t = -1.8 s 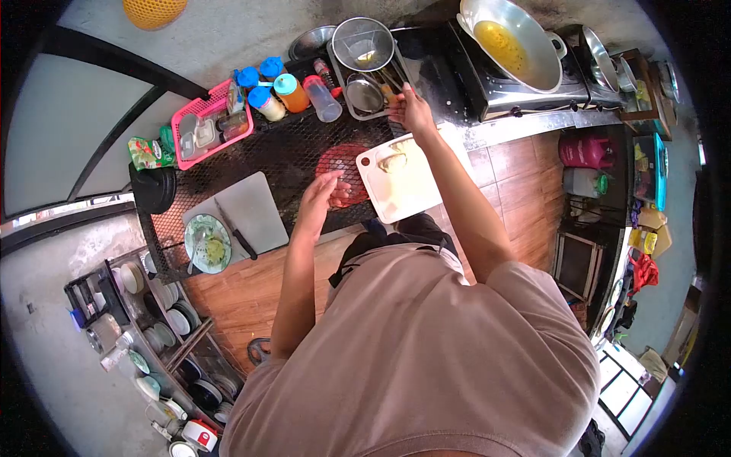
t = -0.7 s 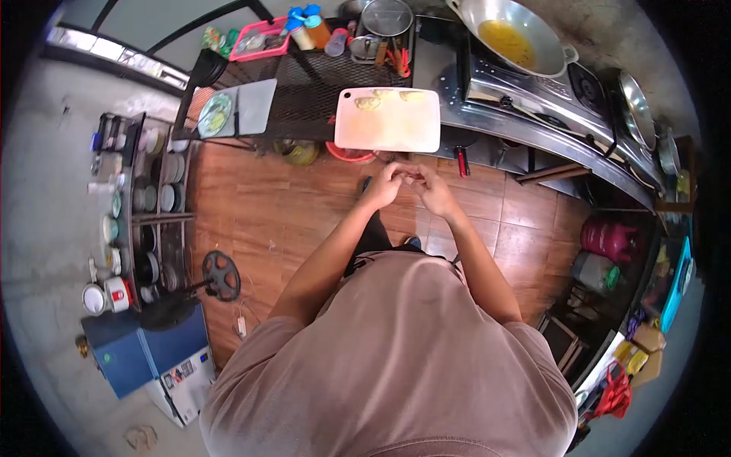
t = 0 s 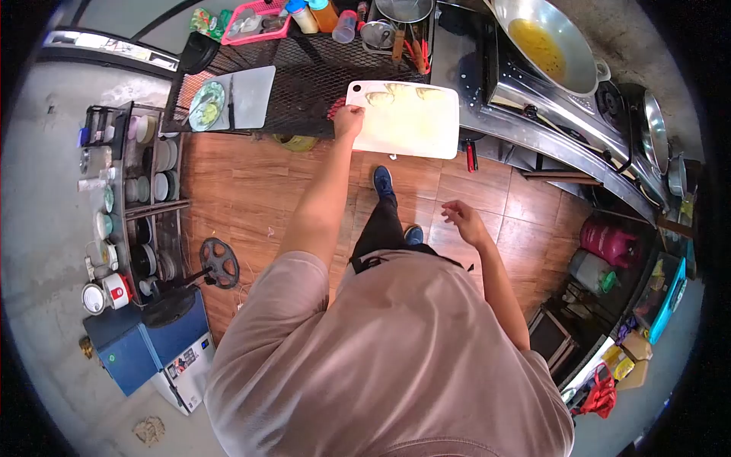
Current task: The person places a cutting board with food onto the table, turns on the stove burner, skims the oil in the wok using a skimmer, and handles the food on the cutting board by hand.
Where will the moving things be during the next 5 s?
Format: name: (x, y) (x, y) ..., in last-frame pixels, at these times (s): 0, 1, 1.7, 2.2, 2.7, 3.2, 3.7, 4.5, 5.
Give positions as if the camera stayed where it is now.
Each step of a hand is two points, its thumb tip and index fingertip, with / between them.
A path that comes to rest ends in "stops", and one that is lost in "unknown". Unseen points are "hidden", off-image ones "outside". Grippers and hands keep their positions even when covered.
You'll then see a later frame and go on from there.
left hand: (364, 108)/(360, 110) (367, 102)/(364, 105) (367, 106)/(362, 105) (367, 108)/(364, 105) (372, 118)/(367, 98) (371, 113)/(367, 94) (374, 118)/(367, 98) (378, 122)/(376, 99) (374, 124)/(367, 100)
right hand: (447, 210)/(445, 208) (408, 121)/(406, 124) (411, 119)/(411, 125) (413, 120)/(412, 126) (418, 123)/(416, 129) stops

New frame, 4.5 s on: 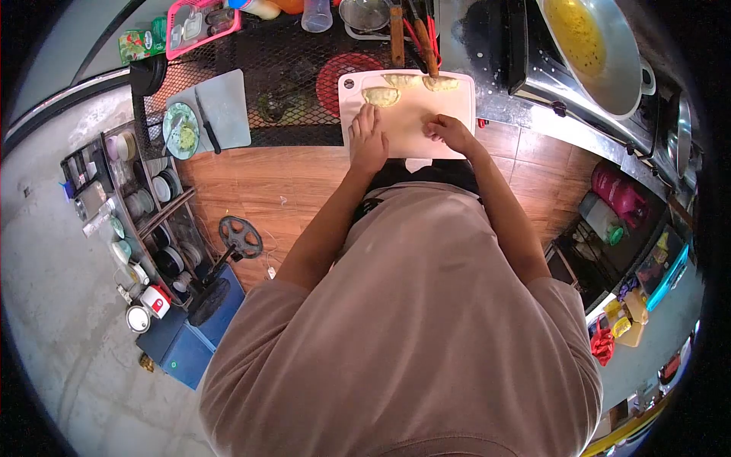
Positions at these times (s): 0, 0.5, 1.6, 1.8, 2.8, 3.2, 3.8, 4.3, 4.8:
left hand: (383, 134)/(376, 107) (378, 133)/(366, 107) (395, 226)/(403, 232) (413, 261)/(420, 268) (373, 347)/(360, 346) (346, 360)/(351, 339) (374, 366)/(397, 358) (441, 341)/(448, 311) (439, 290)/(445, 262)
right hand: (430, 125)/(427, 128) (428, 126)/(426, 127) (420, 244)/(419, 229) (429, 290)/(428, 282) (379, 349)/(375, 359) (360, 372)/(354, 356) (372, 375)/(373, 367) (422, 365)/(439, 353) (455, 295)/(462, 279)

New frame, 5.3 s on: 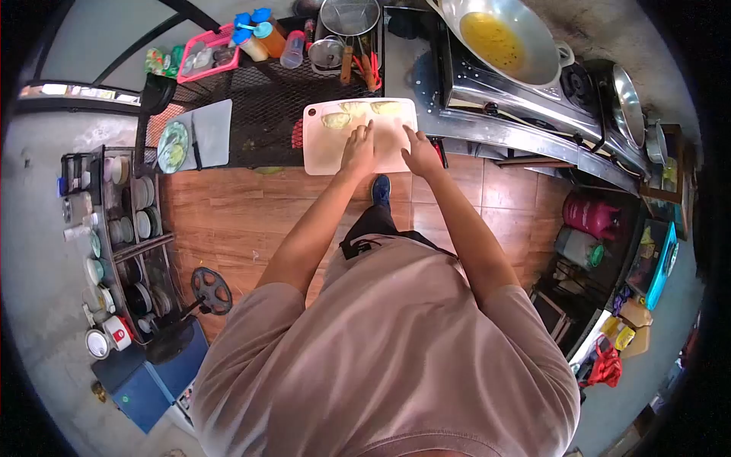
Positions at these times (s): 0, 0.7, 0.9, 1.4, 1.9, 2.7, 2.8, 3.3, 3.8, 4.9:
left hand: (376, 148)/(369, 123) (396, 139)/(399, 115) (397, 140)/(400, 114) (389, 136)/(388, 109) (346, 133)/(339, 108) (354, 123)/(342, 100) (355, 124)/(346, 98) (356, 123)/(350, 96) (387, 127)/(381, 100) (471, 218)/(451, 199)
right hand: (403, 149)/(406, 122) (403, 127)/(403, 104) (404, 125)/(403, 105) (400, 126)/(394, 99) (375, 138)/(362, 115) (371, 136)/(360, 110) (371, 133)/(362, 105) (370, 130)/(365, 100) (388, 126)/(394, 98) (458, 187)/(430, 183)

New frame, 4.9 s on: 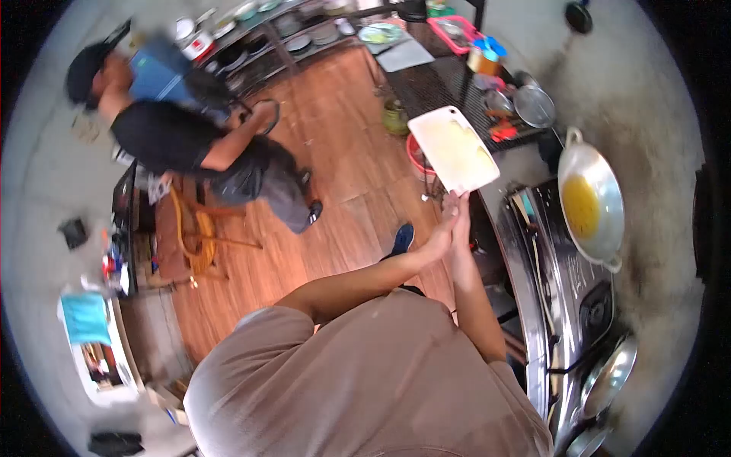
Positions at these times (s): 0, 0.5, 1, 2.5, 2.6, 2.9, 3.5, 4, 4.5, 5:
left hand: (453, 206)/(455, 196) (481, 244)/(489, 233) (499, 246)/(505, 262) (417, 137)/(413, 143) (418, 136)/(414, 139) (437, 147)/(432, 149) (438, 146)/(429, 146) (436, 144)/(426, 143) stops
right hand: (466, 195)/(454, 186) (501, 229)/(491, 217) (499, 251)/(498, 240) (460, 196)/(462, 203) (462, 190)/(465, 196) (439, 158)/(448, 162) (435, 164)/(449, 167) (437, 165)/(449, 165) (436, 164)/(448, 169) (436, 166)/(447, 171)

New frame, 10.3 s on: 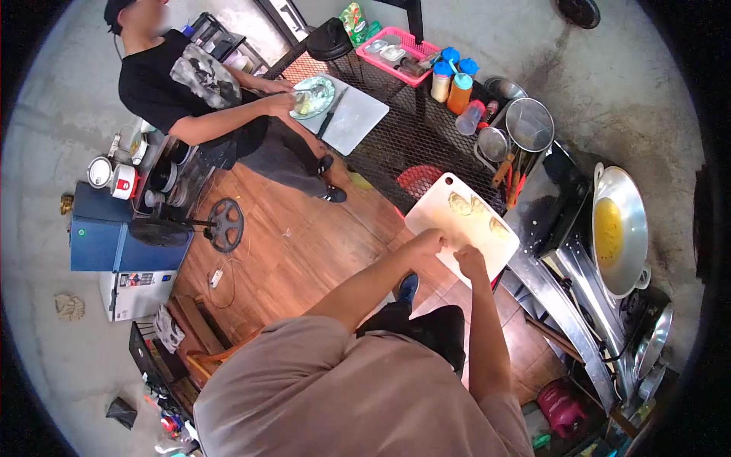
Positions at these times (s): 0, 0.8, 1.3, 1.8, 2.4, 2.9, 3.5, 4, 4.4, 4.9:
left hand: (446, 244)/(446, 245) (553, 302)/(543, 324) (567, 321)/(555, 343) (546, 327)/(530, 347) (480, 305)/(456, 319) (499, 297)/(469, 313) (499, 285)/(510, 287) (552, 305)/(547, 284) (529, 314)/(532, 282) (452, 317)/(467, 294)
right hand: (454, 252)/(462, 251) (531, 331)/(527, 322) (548, 343)/(544, 338) (520, 351)/(521, 324) (458, 319)/(459, 306) (476, 317)/(477, 302) (530, 328)/(530, 328) (551, 325)/(545, 321) (549, 316)/(542, 332) (473, 317)/(449, 314)

